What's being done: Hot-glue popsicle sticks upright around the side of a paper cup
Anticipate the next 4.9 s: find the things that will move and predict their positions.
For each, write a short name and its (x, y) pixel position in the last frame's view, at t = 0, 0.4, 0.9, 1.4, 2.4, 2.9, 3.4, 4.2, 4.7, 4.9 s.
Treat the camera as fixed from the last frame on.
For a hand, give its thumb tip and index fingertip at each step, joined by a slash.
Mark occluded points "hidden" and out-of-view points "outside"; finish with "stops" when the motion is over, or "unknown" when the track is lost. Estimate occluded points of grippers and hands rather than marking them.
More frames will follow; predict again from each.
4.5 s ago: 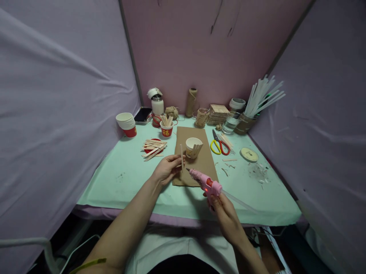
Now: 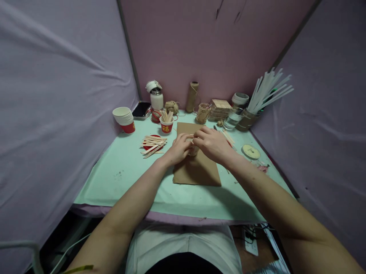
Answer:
paper cup with popsicle sticks on its side: (193, 147) (192, 143) (193, 143) (193, 142) (193, 141) (199, 146) (203, 148) (189, 143) stops
left hand: (190, 148)/(195, 148) (188, 146)/(191, 148) (188, 147)/(192, 148) (190, 148)/(192, 148) (196, 145)/(192, 147) (202, 152)/(199, 155) (203, 155)/(201, 159) (191, 157)/(181, 129) (192, 154)/(184, 131) (192, 155)/(185, 131)
right hand: (195, 142)/(195, 142) (195, 153)/(198, 150) (190, 153)/(196, 151) stops

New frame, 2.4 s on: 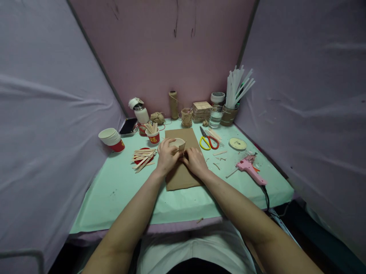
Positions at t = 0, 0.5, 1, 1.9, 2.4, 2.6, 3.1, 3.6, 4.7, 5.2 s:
paper cup with popsicle sticks on its side: (178, 147) (181, 151) (186, 153) (175, 150) (176, 150) stops
left hand: (181, 150)/(179, 152) (187, 156)/(185, 159) (187, 158)/(187, 163) (180, 162)/(166, 138) (181, 160)/(170, 140) (181, 160)/(171, 139) (182, 160)/(176, 146) stops

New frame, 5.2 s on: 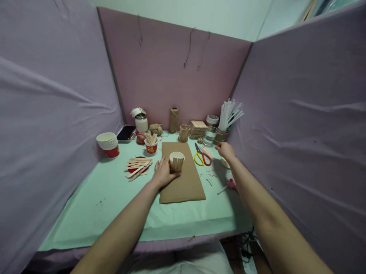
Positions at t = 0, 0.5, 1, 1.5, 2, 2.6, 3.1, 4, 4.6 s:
pink hot glue gun: (231, 184) (231, 184) (231, 184) (231, 184) (236, 184) (234, 185) (208, 185) (195, 186) (191, 188)
wooden popsicle stick: hidden hidden (213, 144) (184, 173) (155, 156) (160, 156) (155, 154) (149, 154) (163, 173)
left hand: (179, 173)/(173, 160) (179, 173)/(173, 160) (171, 164)/(166, 156) (184, 176)/(185, 177) (159, 157)/(158, 160) (162, 158)/(161, 161) (156, 155)/(159, 157) (151, 155)/(152, 154) (164, 173)/(166, 171)
right hand: (215, 147)/(216, 149) (211, 155)/(214, 153) (213, 152)/(213, 149) (185, 179)/(184, 181) (230, 180)/(233, 176) (235, 187)/(240, 186) (213, 190)/(204, 188) (202, 194)/(190, 192) (197, 196)/(186, 194)

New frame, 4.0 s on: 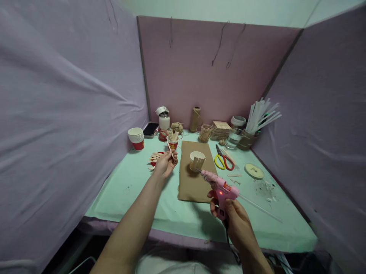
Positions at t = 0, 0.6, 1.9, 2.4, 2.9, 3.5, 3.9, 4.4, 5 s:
pink hot glue gun: (221, 187) (218, 188) hidden hidden (243, 163) (236, 168) (220, 165) (213, 169) (203, 175)
wooden popsicle stick: (170, 150) (183, 169) (178, 184) (178, 184) (178, 184) (181, 180) (182, 177) (183, 174) (174, 173)
left hand: (173, 151)/(174, 150) (185, 170)/(187, 168) unknown

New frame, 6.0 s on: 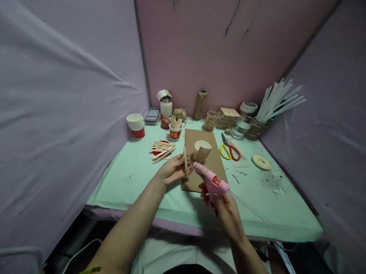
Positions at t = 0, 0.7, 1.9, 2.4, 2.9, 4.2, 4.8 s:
pink hot glue gun: (212, 182) (212, 184) (212, 183) (212, 183) (212, 184) (210, 187) (211, 190)
right hand: (212, 190)/(202, 188) (213, 193)/(202, 190) (214, 193)/(203, 194) (214, 194)/(203, 194) (214, 194)/(204, 195) (211, 196)/(203, 200) (213, 200)/(202, 198)

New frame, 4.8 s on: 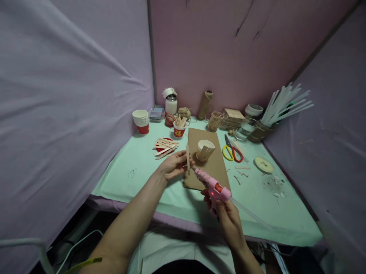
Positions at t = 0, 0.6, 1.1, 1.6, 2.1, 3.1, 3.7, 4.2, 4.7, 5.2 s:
pink hot glue gun: (214, 188) (211, 189) (210, 189) (210, 191) (210, 191) (262, 197) (274, 198) stops
wooden popsicle stick: (188, 159) (188, 159) (188, 159) (188, 159) (187, 159) (191, 148) (197, 150) (198, 152) stops
left hand: (190, 155)/(189, 154) (190, 155)/(189, 154) (190, 155)/(189, 154) (190, 155)/(189, 155) (189, 155)/(188, 154) (193, 149)/(190, 147) (197, 150)/(196, 147) (198, 151)/(198, 149) stops
right hand: (215, 197)/(204, 195) (213, 199)/(203, 195) (213, 199)/(203, 195) (212, 201)/(203, 196) (212, 201)/(203, 196) (257, 202)/(263, 196) (231, 158)/(227, 150) (211, 156)/(205, 147) (210, 155)/(205, 148) (210, 155)/(206, 151)

